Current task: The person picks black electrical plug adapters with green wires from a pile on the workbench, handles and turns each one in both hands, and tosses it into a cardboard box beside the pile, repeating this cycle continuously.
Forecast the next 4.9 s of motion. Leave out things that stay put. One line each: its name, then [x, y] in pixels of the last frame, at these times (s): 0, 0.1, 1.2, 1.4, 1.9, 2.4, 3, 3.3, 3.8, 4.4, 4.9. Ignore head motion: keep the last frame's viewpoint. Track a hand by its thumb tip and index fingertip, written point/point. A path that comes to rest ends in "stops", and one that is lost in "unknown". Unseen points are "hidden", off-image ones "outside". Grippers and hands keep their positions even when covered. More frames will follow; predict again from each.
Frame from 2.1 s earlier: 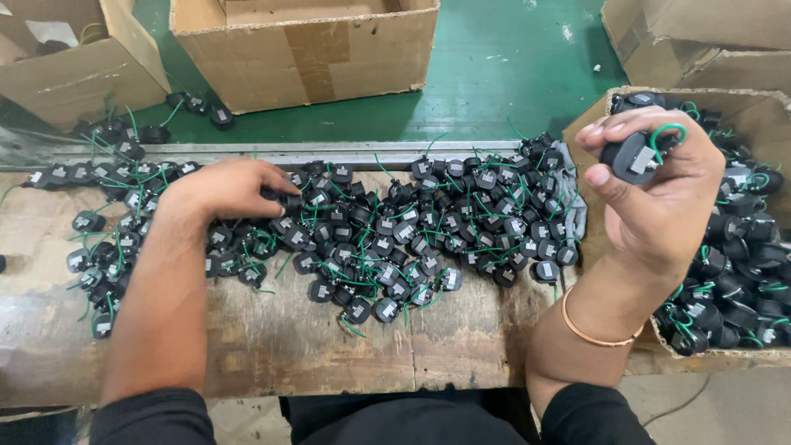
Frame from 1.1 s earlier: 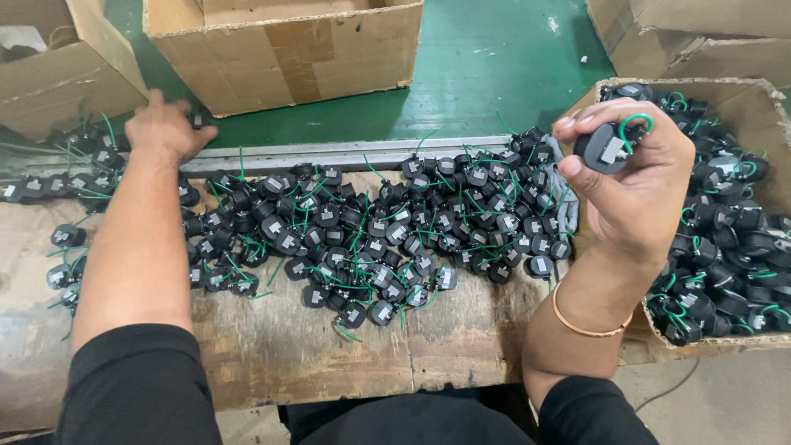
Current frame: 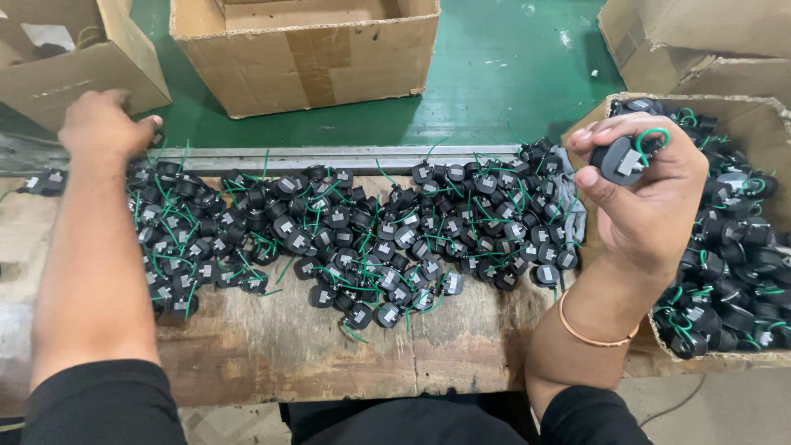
black plug adapter with green wire: [623, 161] [619, 159] [633, 157] [637, 156] [624, 158] [623, 161] [484, 188] [474, 198] [489, 211] [509, 200] [528, 190]
black plug adapter with green wire: hidden hidden hidden hidden hidden [127, 117] [439, 188] [452, 184] [459, 210] [476, 192] [497, 191]
black plug adapter with green wire: hidden hidden [99, 128] [114, 180] hidden hidden hidden hidden hidden hidden hidden
left hand: [168, 126]/[130, 99] [180, 135]/[122, 104] [148, 148]/[123, 128] [144, 207]/[146, 181] [127, 120]/[68, 108] [137, 128]/[135, 100] [425, 201]/[451, 162] [422, 187]/[442, 170] [450, 177]/[426, 142] [470, 211]/[459, 189] [392, 161]/[384, 150]
right hand: [573, 174]/[604, 143] [571, 177]/[602, 143] [585, 170]/[614, 146] [592, 168]/[620, 143] [580, 172]/[606, 146] [578, 171]/[607, 137] [455, 203]/[448, 130] [432, 210]/[431, 156] [441, 246]/[451, 196] [460, 213]/[467, 170] [469, 211]/[484, 174]

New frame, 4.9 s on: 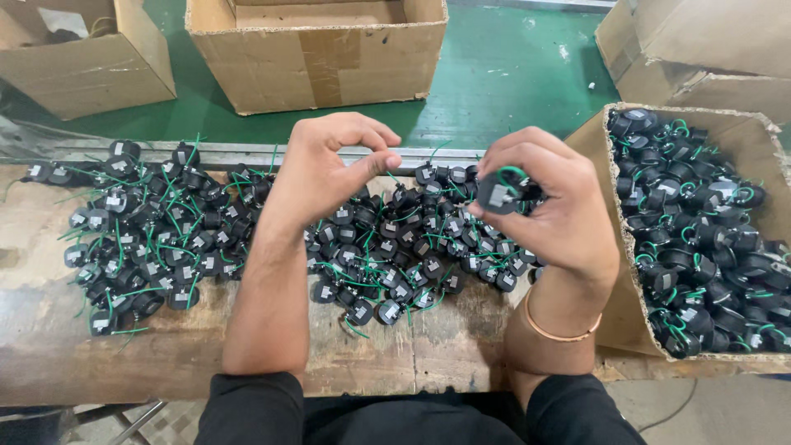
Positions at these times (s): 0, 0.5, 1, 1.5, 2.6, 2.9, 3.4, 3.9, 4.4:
black plug adapter with green wire: [529, 192] hidden hidden hidden [548, 172] [556, 169] hidden hidden hidden
black plug adapter with green wire: [499, 192] [575, 193] [472, 191] [473, 209] hidden hidden hidden hidden hidden
black plug adapter with green wire: hidden hidden [419, 204] [445, 215] [593, 192] [608, 183] [460, 201] [472, 203] [466, 199]
black plug adapter with green wire: hidden hidden hidden hidden hidden [390, 189] [406, 197] [426, 195] [428, 186]
left hand: [397, 161]/[389, 151] [378, 214]/[385, 208] [409, 186]/[425, 174] [431, 194]/[448, 178] [391, 164]/[384, 138] [384, 166]/[392, 157] [407, 161]/[394, 147] [411, 171]/[416, 156] [434, 175]/[414, 136]
right hand: [471, 211]/[487, 175] [537, 195]/[536, 177] [448, 243]/[434, 177] [439, 252]/[428, 197] [524, 197]/[562, 175] [542, 185]/[570, 158] [413, 229]/[415, 168] [420, 227]/[430, 173] [421, 213]/[427, 161]

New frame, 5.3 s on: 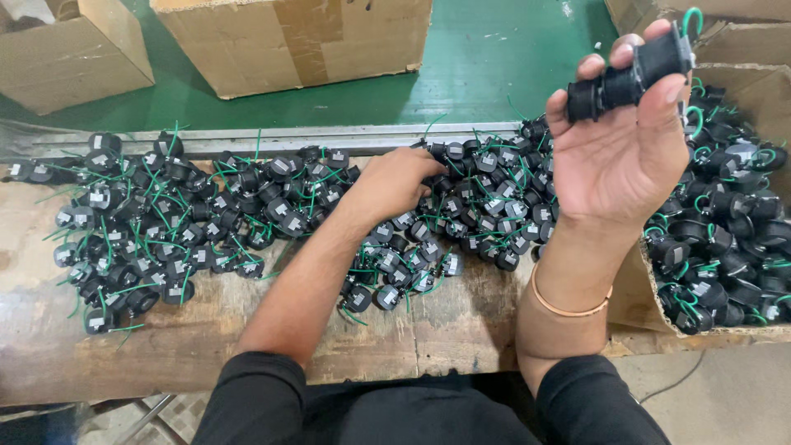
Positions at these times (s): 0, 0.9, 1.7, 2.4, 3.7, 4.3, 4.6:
black plug adapter with green wire: [586, 100] [713, 102] hidden hidden hidden hidden hidden
black plug adapter with green wire: [622, 87] [732, 115] hidden hidden hidden hidden hidden
black plug adapter with green wire: [662, 58] [785, 116] hidden hidden hidden hidden hidden
black plug adapter with green wire: hidden [395, 162] [418, 166] [443, 168] [526, 123] [472, 158] [459, 171]
left hand: [426, 193]/[438, 175] [389, 150]/[405, 141] [394, 151]/[417, 143] [425, 152]/[435, 140] [401, 201]/[400, 185] [412, 140]/[404, 132] [419, 137]/[402, 135]
right hand: [675, 94]/[657, 56] [786, 99]/[782, 85] outside [434, 204]/[434, 150] [496, 143]/[499, 88] [452, 186]/[433, 119] [423, 202]/[428, 162]

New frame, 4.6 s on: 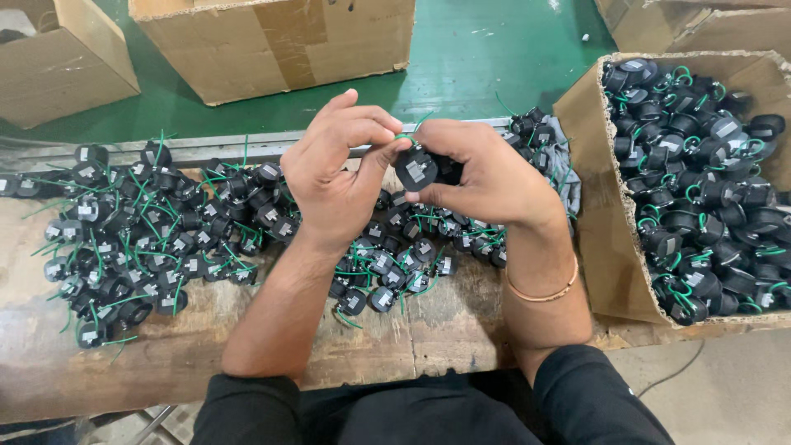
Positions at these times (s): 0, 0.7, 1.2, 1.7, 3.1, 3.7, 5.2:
black plug adapter with green wire: [447, 169] [456, 152] hidden hidden hidden hidden [508, 106]
black plug adapter with green wire: [417, 169] [425, 149] [495, 128] [522, 107] [433, 155] [454, 147] [537, 87]
black plug adapter with green wire: hidden hidden hidden hidden [406, 156] [424, 150] [565, 108]
left hand: [405, 136]/[387, 136] [418, 148]/[403, 139] [417, 140]/[416, 120] [416, 184]/[434, 184] [392, 119]/[391, 103] [412, 143]/[397, 134] [400, 145]/[404, 133]
right hand: [413, 201]/[416, 161] [416, 164]/[416, 131] [465, 152]/[482, 117] [492, 125]/[498, 67] [398, 195]/[392, 148] [414, 181]/[415, 144] [504, 106]/[515, 67]

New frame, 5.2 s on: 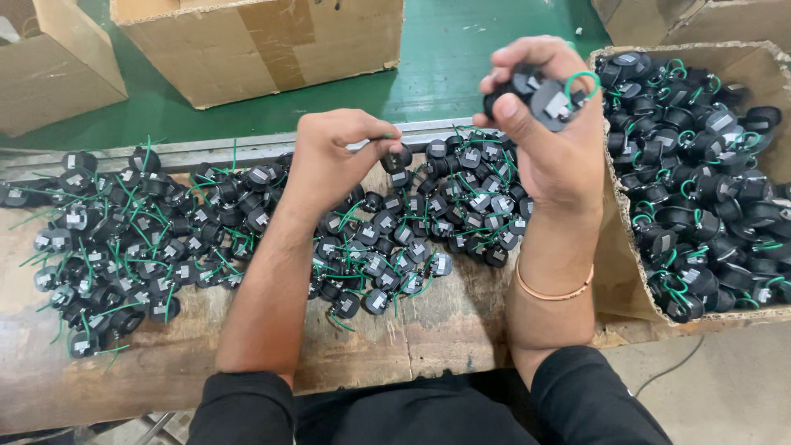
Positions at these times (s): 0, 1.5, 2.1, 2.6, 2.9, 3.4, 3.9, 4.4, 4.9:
black plug adapter with green wire: [498, 104] [476, 127] [495, 119] [432, 114] [382, 167] [407, 149] [462, 117] [518, 84] [561, 79]
black plug adapter with green wire: [526, 84] hidden [520, 103] [451, 99] hidden hidden hidden hidden hidden
black plug adapter with green wire: [555, 105] [548, 137] [577, 124] [497, 95] [431, 130] [460, 116] [448, 140] [583, 44] [605, 43]
black plug adapter with green wire: [395, 157] [510, 119] [550, 94] [473, 64] [396, 117] [431, 94] [418, 117] [546, 45] [571, 37]
black plug adapter with green wire: hidden hidden [381, 171] [389, 150] [360, 145] [393, 121] [375, 139] hidden hidden
left hand: [392, 144]/[395, 132] [394, 182]/[428, 153] [382, 155]/[383, 141] [379, 130]/[369, 105] [361, 112]/[341, 108] [361, 131]/[374, 105] [367, 116]/[353, 100] [397, 134]/[394, 103] [390, 237]/[418, 203]
right hand: [494, 104]/[504, 64] [474, 149]/[485, 107] [523, 127]/[520, 83] [473, 84]/[461, 45] [394, 149]/[380, 103] [417, 130]/[413, 88] [390, 155]/[402, 102] [561, 69]/[581, 19] [606, 49]/[613, 27]

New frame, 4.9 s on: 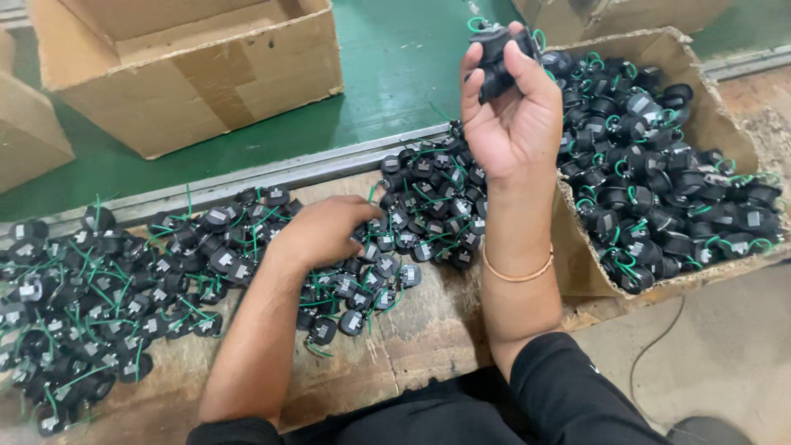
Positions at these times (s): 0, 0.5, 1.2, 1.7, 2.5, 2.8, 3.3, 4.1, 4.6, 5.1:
black plug adapter with green wire: hidden [371, 224] [370, 187] [336, 201] [349, 183] [377, 190] [423, 191] [391, 194] [394, 191] [408, 183]
black plug adapter with green wire: hidden hidden hidden hidden hidden hidden hidden [360, 204] [367, 198] [382, 186]
left hand: [359, 256]/[381, 219] [362, 232]/[370, 227] [350, 176]/[361, 161] [317, 159]/[313, 146] [342, 173]/[327, 165] [332, 190]/[332, 164] [368, 217]/[377, 212] [330, 165]/[331, 155] [369, 199]/[347, 185] [376, 201]/[349, 169]
right hand: [523, 53]/[526, 32] [676, 65]/[678, 46] [524, 85]/[549, 19] [342, 233]/[324, 202] [351, 208]/[335, 177] [374, 223]/[347, 188] [419, 210]/[381, 168] [373, 229]/[349, 200] [372, 220]/[349, 181] [374, 211]/[360, 169]

